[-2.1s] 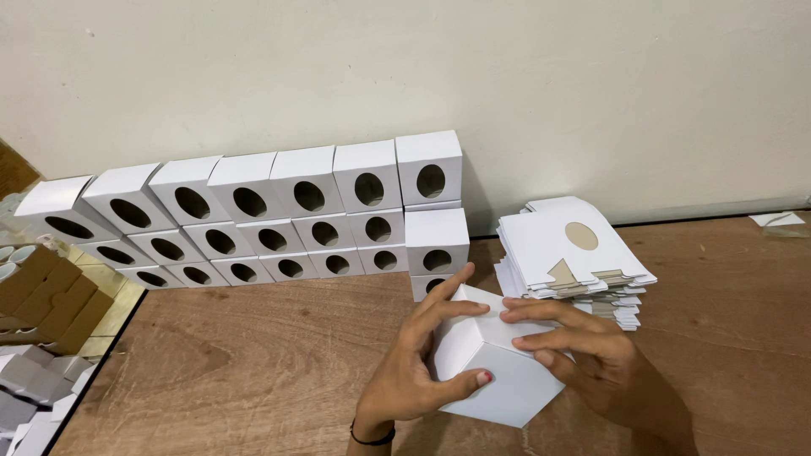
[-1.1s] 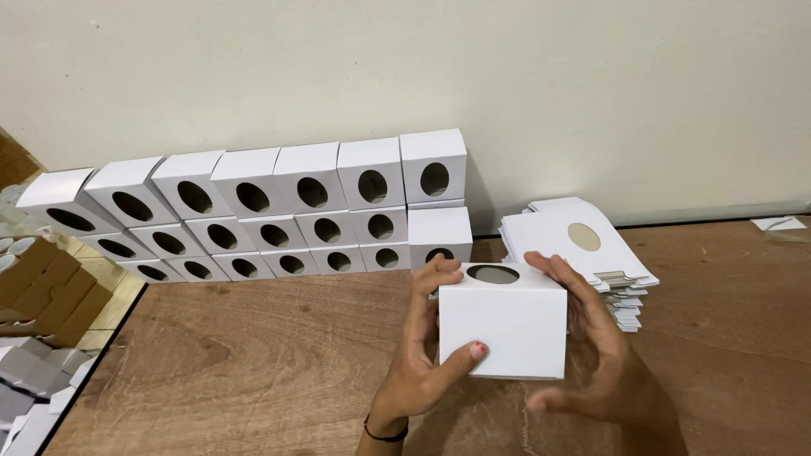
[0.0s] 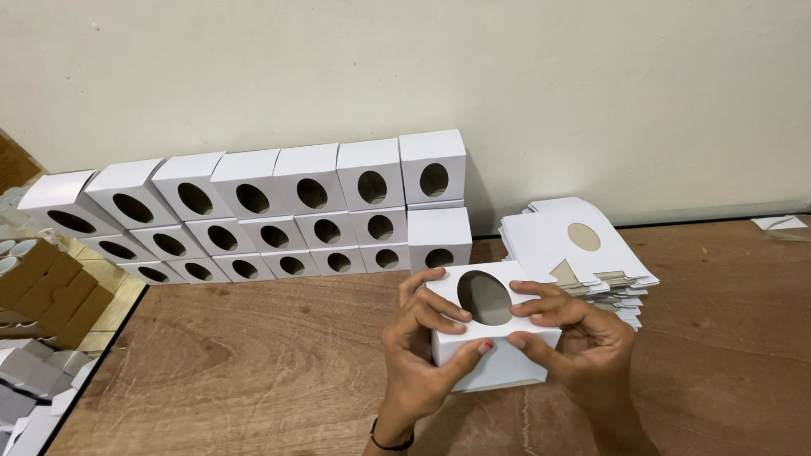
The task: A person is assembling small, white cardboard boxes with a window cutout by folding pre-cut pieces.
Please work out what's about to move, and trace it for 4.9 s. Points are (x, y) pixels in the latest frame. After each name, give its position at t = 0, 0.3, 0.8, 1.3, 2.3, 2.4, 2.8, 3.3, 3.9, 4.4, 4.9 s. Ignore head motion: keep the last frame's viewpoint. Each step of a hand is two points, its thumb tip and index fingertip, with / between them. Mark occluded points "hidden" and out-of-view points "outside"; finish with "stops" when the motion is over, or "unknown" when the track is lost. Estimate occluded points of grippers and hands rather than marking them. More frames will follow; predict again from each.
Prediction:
white box with oval window: (494, 324) (518, 325) (511, 330) (510, 333) (518, 327) (516, 328) (521, 334) (496, 328) (501, 331) (501, 332) (490, 349)
left hand: (489, 347)/(459, 344) (500, 368)/(468, 340) (463, 373)/(462, 365) (455, 381)/(462, 367) (512, 378)/(472, 367) (508, 375)/(470, 359) (493, 392)/(465, 350) (461, 352)/(478, 339) (477, 359)/(491, 355) (479, 360)/(491, 362) (403, 295)/(433, 311)
right hand: (514, 348)/(537, 336) (521, 370)/(557, 260) (552, 375)/(546, 275) (583, 378)/(534, 280) (535, 366)/(532, 314) (521, 375)/(529, 320) (529, 394)/(544, 316) (534, 376)/(525, 327) (518, 371)/(514, 357) (514, 367)/(513, 365) (592, 412)/(538, 281)

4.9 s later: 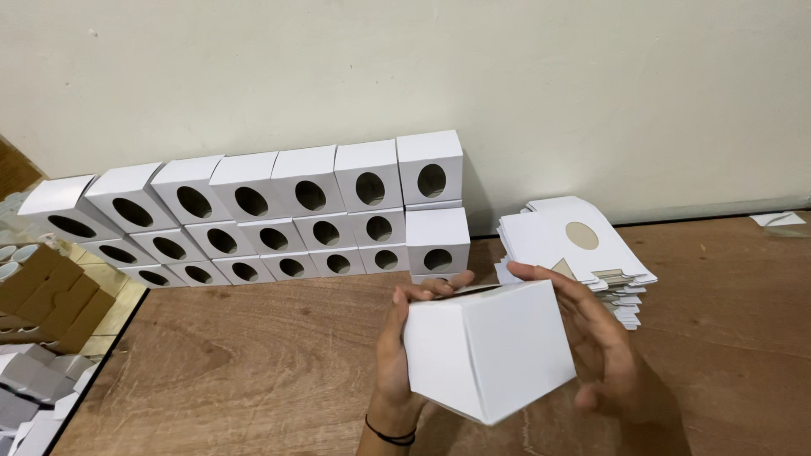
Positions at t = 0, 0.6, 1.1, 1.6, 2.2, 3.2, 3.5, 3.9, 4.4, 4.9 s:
white box with oval window: (488, 348) (518, 330) (457, 340) (480, 265) (446, 214) (439, 201) stops
left hand: (402, 296)/(432, 311) (484, 383)/(476, 287) (444, 369)/(434, 284) (418, 290)/(428, 261) (426, 262)/(408, 231) (436, 266)/(401, 223) (438, 268)/(401, 226) (401, 257)/(376, 227) (433, 259)/(425, 230) (432, 260)/(420, 229)
right hand: (589, 410)/(536, 280) (605, 346)/(545, 267) (529, 329)/(469, 274) (521, 307)/(528, 265) (472, 250)/(480, 220) (453, 261)/(478, 221) (451, 258)/(483, 218) (497, 234)/(493, 241) (473, 229)/(478, 258) (472, 238)/(476, 260)

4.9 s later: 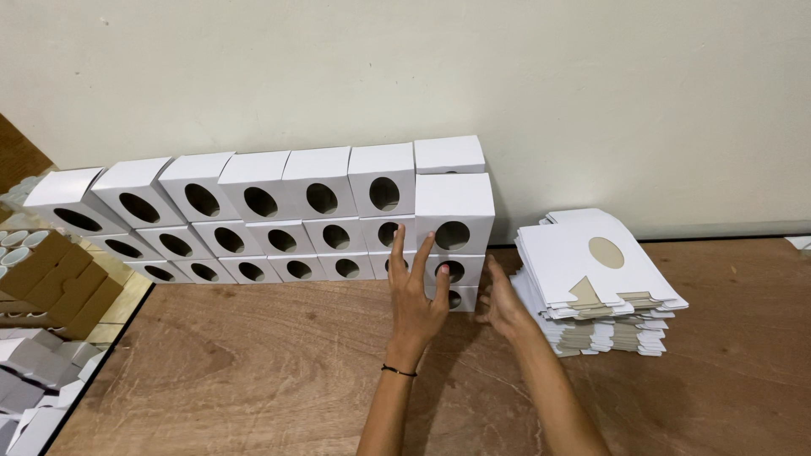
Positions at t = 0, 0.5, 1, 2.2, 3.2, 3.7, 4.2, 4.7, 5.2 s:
white box with oval window: (454, 215) (442, 217) (396, 220) (375, 221) (380, 218) stops
white box with oval window: (454, 270) (440, 270) (403, 272) (384, 273) (389, 270) stops
white box with oval window: (457, 299) (442, 298) (414, 300) (399, 299) stops
left hand: (447, 273)/(436, 240) (398, 273)/(379, 259) (399, 282)/(411, 289) (381, 284)/(396, 289) (374, 312)/(370, 292) (377, 310)/(371, 297) (367, 313)/(359, 312) (492, 291)/(499, 277) (546, 334)/(552, 297)
right hand: (490, 250)/(491, 271) (481, 261)/(482, 281) (460, 269)/(452, 286) (402, 335)/(400, 301) (420, 317)/(428, 297) (422, 331)/(428, 298) (427, 328)/(437, 293) (532, 281)/(541, 259) (560, 276)/(608, 260)

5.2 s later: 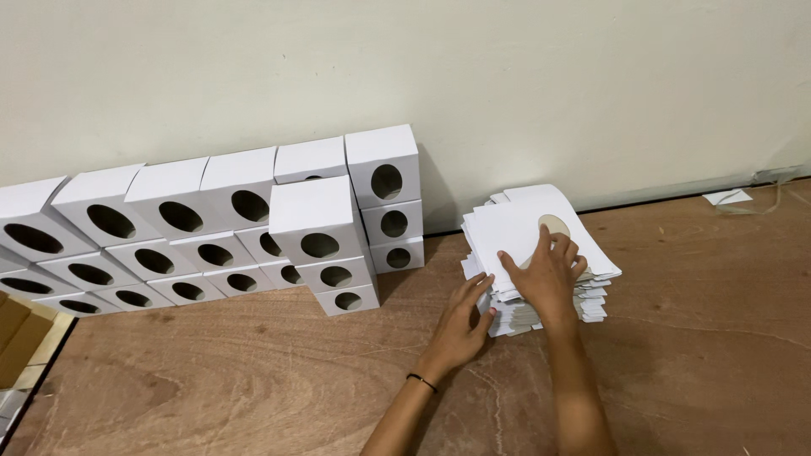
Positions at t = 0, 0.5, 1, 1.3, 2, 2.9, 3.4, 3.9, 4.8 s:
flat white cardboard box blank: (537, 237) (517, 254) (502, 229) (462, 256) (416, 312) (438, 296) (454, 304) (439, 293) (440, 294)
left hand: (492, 320)/(495, 283) (470, 294)/(458, 281) (449, 293)/(455, 277) (417, 346)/(413, 333) outside/(385, 283) (407, 418)/(369, 263) (386, 343)/(397, 332) (371, 322)/(383, 277) (381, 331)/(393, 289)
right hand: (501, 260)/(545, 238) (484, 288)/(524, 251) (475, 264)/(527, 224) (433, 318)/(476, 231) (420, 450)/(404, 289) (461, 417)/(449, 282) (464, 393)/(460, 281) (461, 345)/(478, 251) (503, 334)/(481, 258)

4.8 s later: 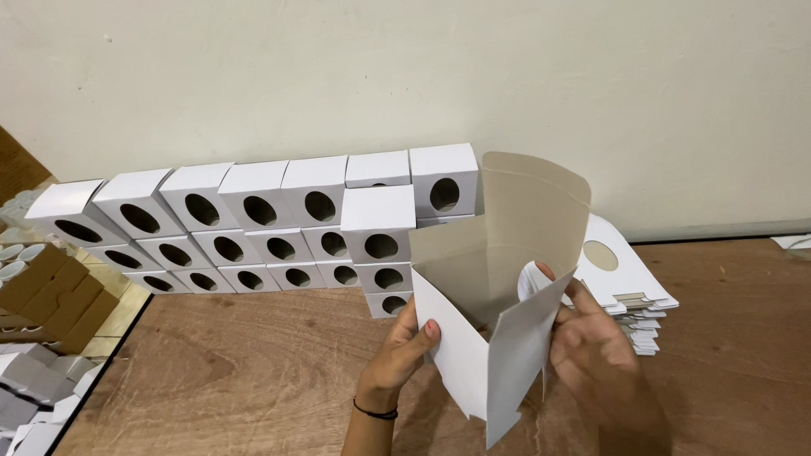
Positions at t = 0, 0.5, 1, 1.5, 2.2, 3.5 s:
flat white cardboard box blank: (494, 304) (532, 331) (536, 334) (515, 312) (504, 315) (486, 282)
left hand: (436, 331)/(449, 294) (463, 342)/(459, 270) (483, 392)/(478, 284) (444, 343)/(464, 322) (408, 301)/(406, 342) (422, 291)/(440, 282)
right hand: (565, 341)/(543, 271) (553, 340)/(557, 353) unknown

